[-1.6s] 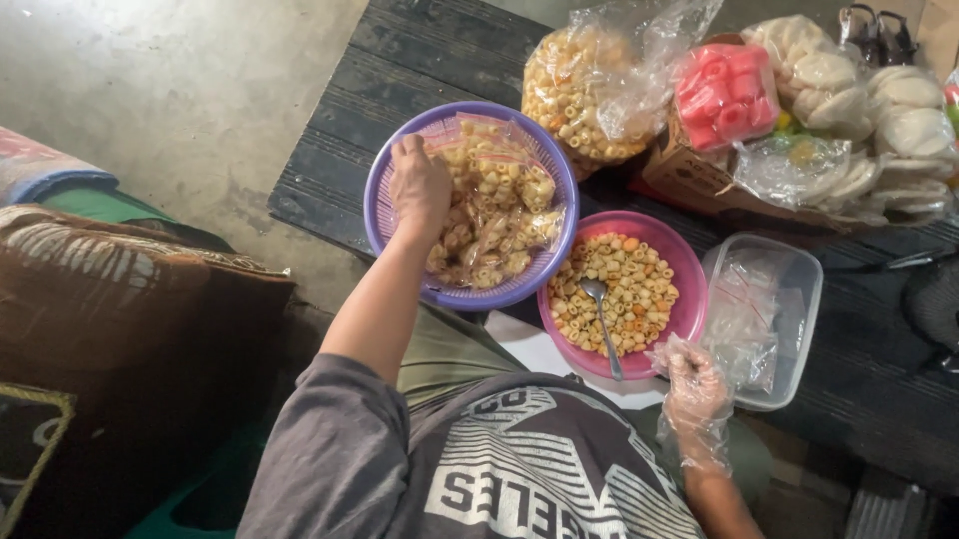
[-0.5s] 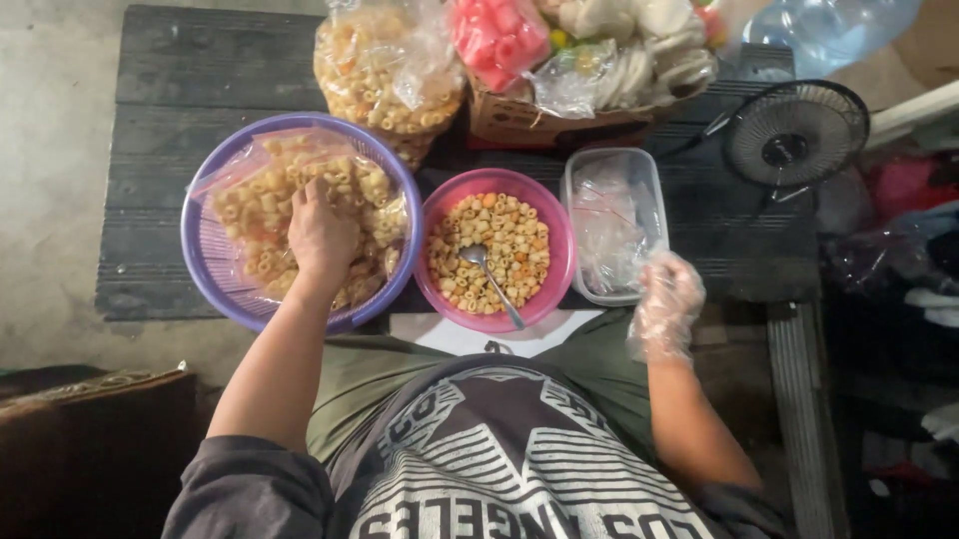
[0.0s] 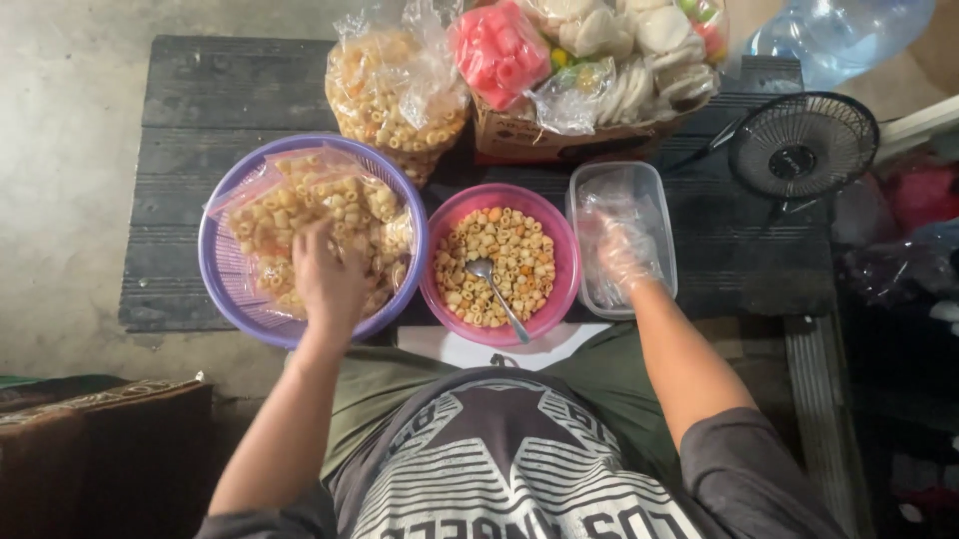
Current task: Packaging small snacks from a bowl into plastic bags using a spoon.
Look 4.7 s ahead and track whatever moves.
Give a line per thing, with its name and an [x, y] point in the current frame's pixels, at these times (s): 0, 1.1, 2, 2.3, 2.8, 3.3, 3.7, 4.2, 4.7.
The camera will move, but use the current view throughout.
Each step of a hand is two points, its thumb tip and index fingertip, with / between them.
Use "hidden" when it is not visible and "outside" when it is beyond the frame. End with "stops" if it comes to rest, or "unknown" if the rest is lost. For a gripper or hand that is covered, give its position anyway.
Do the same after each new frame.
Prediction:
small clear zip bag: hidden [623, 263] [636, 270] [598, 276] [531, 286] [538, 294] [532, 301] [528, 323] [512, 308]
left hand: [351, 255]/[334, 222] [482, 300]/[477, 280] [493, 306]/[492, 284] [555, 318]/[548, 266] [506, 296]/[508, 271] [510, 303]/[511, 297] [499, 309]/[503, 304] [492, 325]/[498, 311] [510, 327]/[507, 306]
right hand: [599, 235]/[599, 209] [623, 265]/[624, 264] [645, 262]/[644, 258] [604, 266]/[604, 260] [564, 274]/[582, 254] [577, 273]/[583, 281] [564, 286]/[568, 294] [553, 300]/[549, 312] [501, 309]/[505, 297]

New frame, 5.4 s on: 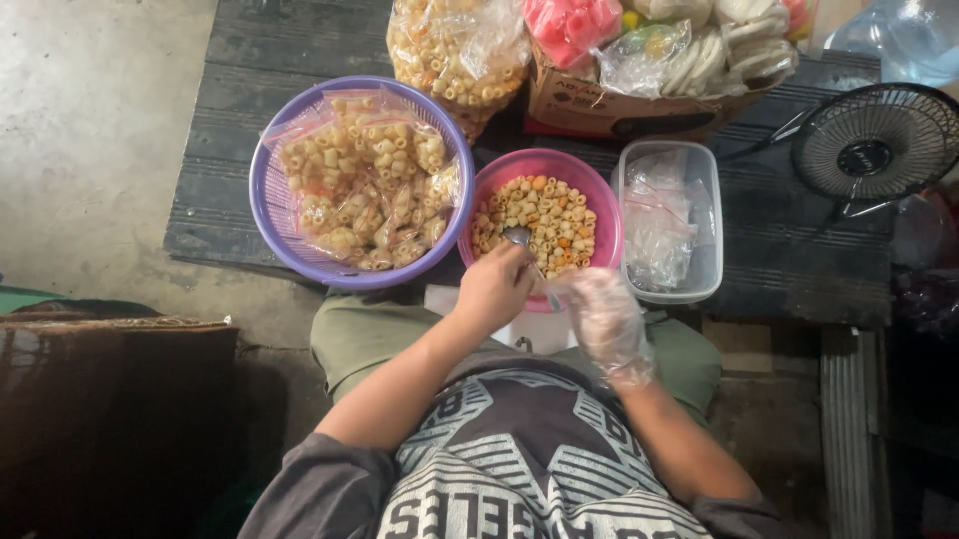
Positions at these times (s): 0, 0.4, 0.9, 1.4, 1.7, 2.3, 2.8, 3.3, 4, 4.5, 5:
small clear zip bag: [548, 287] [544, 299] [536, 299] [557, 286] [539, 283] [539, 275] [546, 269] [552, 284] [550, 279] [546, 291] [525, 278]
left hand: [529, 280]/[531, 265] [513, 322]/[513, 310] [498, 313]/[500, 296] [550, 315]/[558, 254] [531, 292]/[540, 271] [531, 285]/[546, 257] [519, 280]/[519, 274] [537, 291]/[533, 279] [542, 298]/[531, 246] [544, 307]/[546, 282] [543, 294]/[524, 262]
right hand: [560, 293]/[560, 294] [559, 281]/[562, 284] [563, 284]/[566, 285] [565, 282]/[565, 277] [525, 291]/[521, 282] [547, 281]/[539, 265] [570, 269]/[569, 274] [552, 279]/[550, 287] [569, 278]/[568, 285] [585, 282]/[579, 283] [553, 284]/[548, 265]

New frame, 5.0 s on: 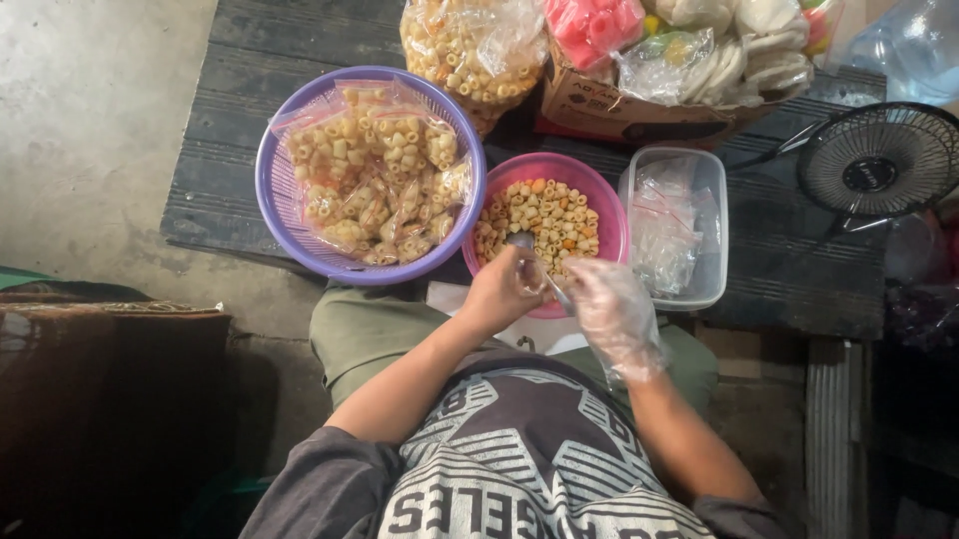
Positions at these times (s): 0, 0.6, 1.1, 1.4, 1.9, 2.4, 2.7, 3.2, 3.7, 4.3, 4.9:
metal spoon: [544, 271] [528, 255] [561, 234] [579, 217] [563, 222] [602, 214] [597, 222] [568, 207] [562, 200] [533, 220] [583, 226]
small clear zip bag: [532, 277] [502, 265] [495, 263] [483, 259] [485, 258] [521, 247] [533, 260] [533, 267] [529, 265] [537, 274] [512, 249]
left hand: [550, 293]/[532, 260] [526, 279]/[504, 247] [522, 274]/[500, 245] [512, 267]/[491, 243] [515, 268]/[493, 243] [532, 261]/[514, 234] [549, 270]/[535, 238] [545, 267]/[535, 237] [542, 267]/[536, 240] [551, 285]/[543, 251] [540, 261]/[519, 229]
right hand: [561, 284]/[558, 265] [548, 283]/[542, 257] [607, 234]/[600, 241] [605, 226]/[607, 227] [581, 227]/[589, 231] [658, 228]/[655, 232] [606, 241]/[617, 234] [572, 257]/[571, 214] [581, 247]/[576, 249] [583, 245]/[586, 247] [630, 246]/[634, 253]

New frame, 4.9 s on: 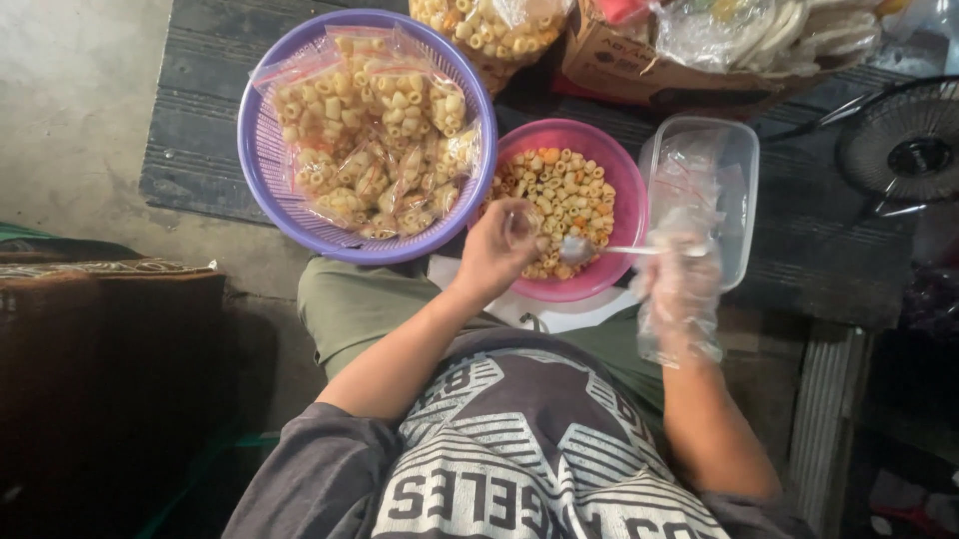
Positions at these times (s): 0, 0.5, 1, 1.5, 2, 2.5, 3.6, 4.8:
metal spoon: [619, 250] [581, 226] [560, 251] [555, 234] [569, 216] [567, 218] [625, 225] [584, 214]
small clear zip bag: [520, 229] [503, 223] [496, 212] [495, 213] [490, 214] [499, 223] [550, 227] [505, 240]
left hand: [549, 244]/[528, 206] [528, 231]/[509, 196] [516, 215]/[504, 181] [512, 216]/[500, 181] [510, 218]/[498, 184] [526, 237]/[503, 193] [562, 245]/[553, 201] [529, 252]/[510, 215]
right hand: [650, 233]/[654, 241] [604, 200]/[621, 212] [595, 234]/[601, 230] [591, 229]/[590, 227] [593, 208]/[610, 206] [615, 205]/[608, 209] [645, 221]/[642, 222] [645, 199]/[624, 202]

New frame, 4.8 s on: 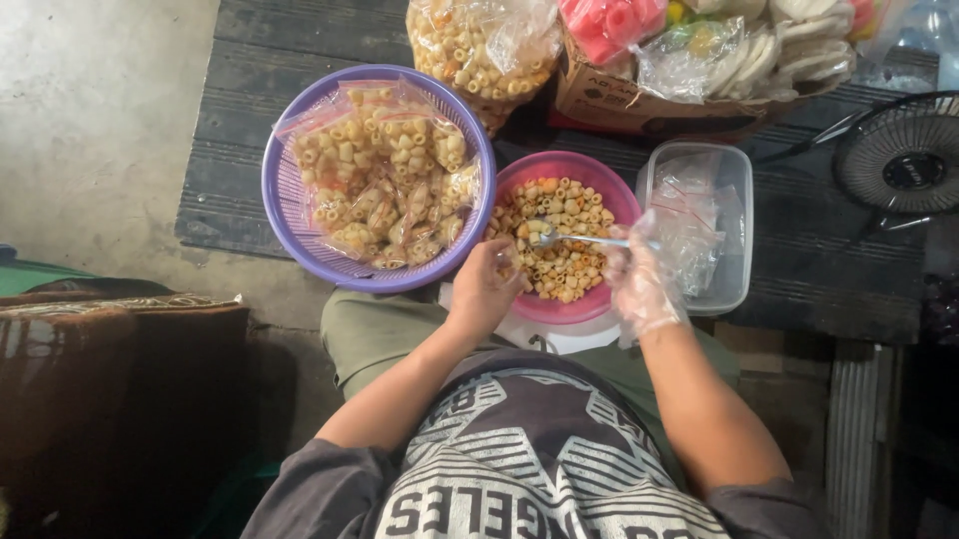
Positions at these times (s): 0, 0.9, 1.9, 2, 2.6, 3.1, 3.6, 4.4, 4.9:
metal spoon: [581, 238] [628, 261] [583, 286] [578, 299] [607, 286] [608, 278] [589, 297] [581, 301] [612, 279]
small clear zip bag: [505, 265] [558, 259] [513, 255] [509, 257] [517, 264] [551, 267] [548, 272] [523, 266] [530, 264]
left hand: [528, 276]/[509, 241] [570, 275]/[560, 235] [526, 254]/[521, 227] [531, 259]/[520, 228] [533, 274]/[521, 237] [557, 284]/[552, 241] [563, 288]/[554, 242] [532, 257]/[531, 234] [539, 277]/[531, 235]
right hand: [638, 222]/[619, 225] [608, 257]/[620, 256] [611, 271]/[613, 278] [601, 279]/[605, 288] [646, 272]/[641, 274] [644, 244]/[650, 254] [668, 272]/[676, 276] [593, 285]/[597, 292] [679, 264]/[660, 269]

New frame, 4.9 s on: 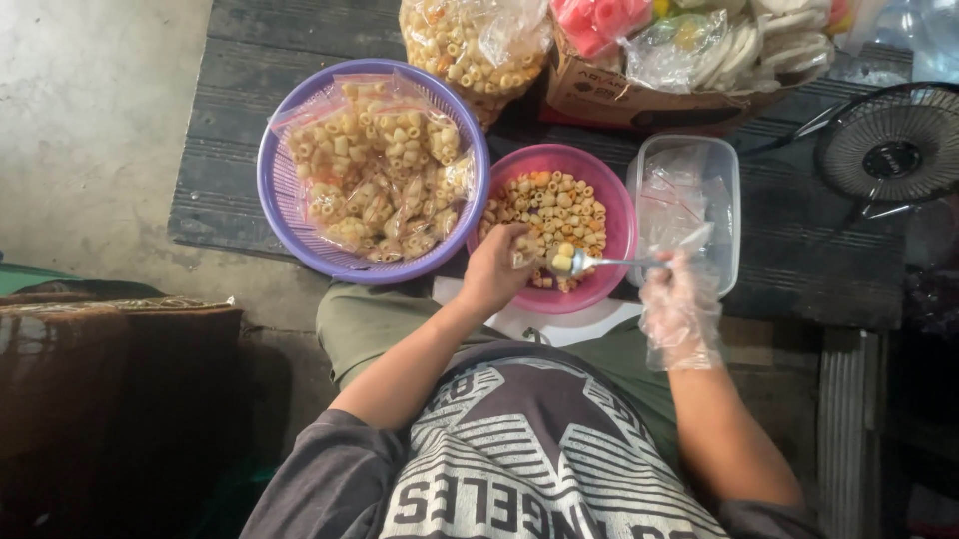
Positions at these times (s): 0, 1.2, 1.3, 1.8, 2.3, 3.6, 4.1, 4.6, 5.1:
metal spoon: [608, 260] [588, 240] [588, 240] [588, 240] [588, 240] hidden hidden hidden hidden
small clear zip bag: [526, 255] [545, 272] [550, 266] [561, 259] [575, 237] [558, 261] [550, 252] [557, 251] [543, 240]
left hand: [535, 267]/[526, 226] [559, 293]/[565, 240] [564, 300]/[569, 248] [562, 289]/[560, 244] [565, 361]/[594, 343] [561, 264]/[562, 242] [567, 272]/[552, 229] [565, 261]/[559, 223] [529, 229]/[522, 228]
right hand: [672, 250]/[653, 256] [568, 273]/[569, 265] [562, 262]/[563, 261] [581, 260]/[583, 248] [588, 234]/[590, 240] [570, 259]/[566, 262] [566, 247]/[567, 242] [558, 255]/[559, 244] [572, 247]/[593, 204]

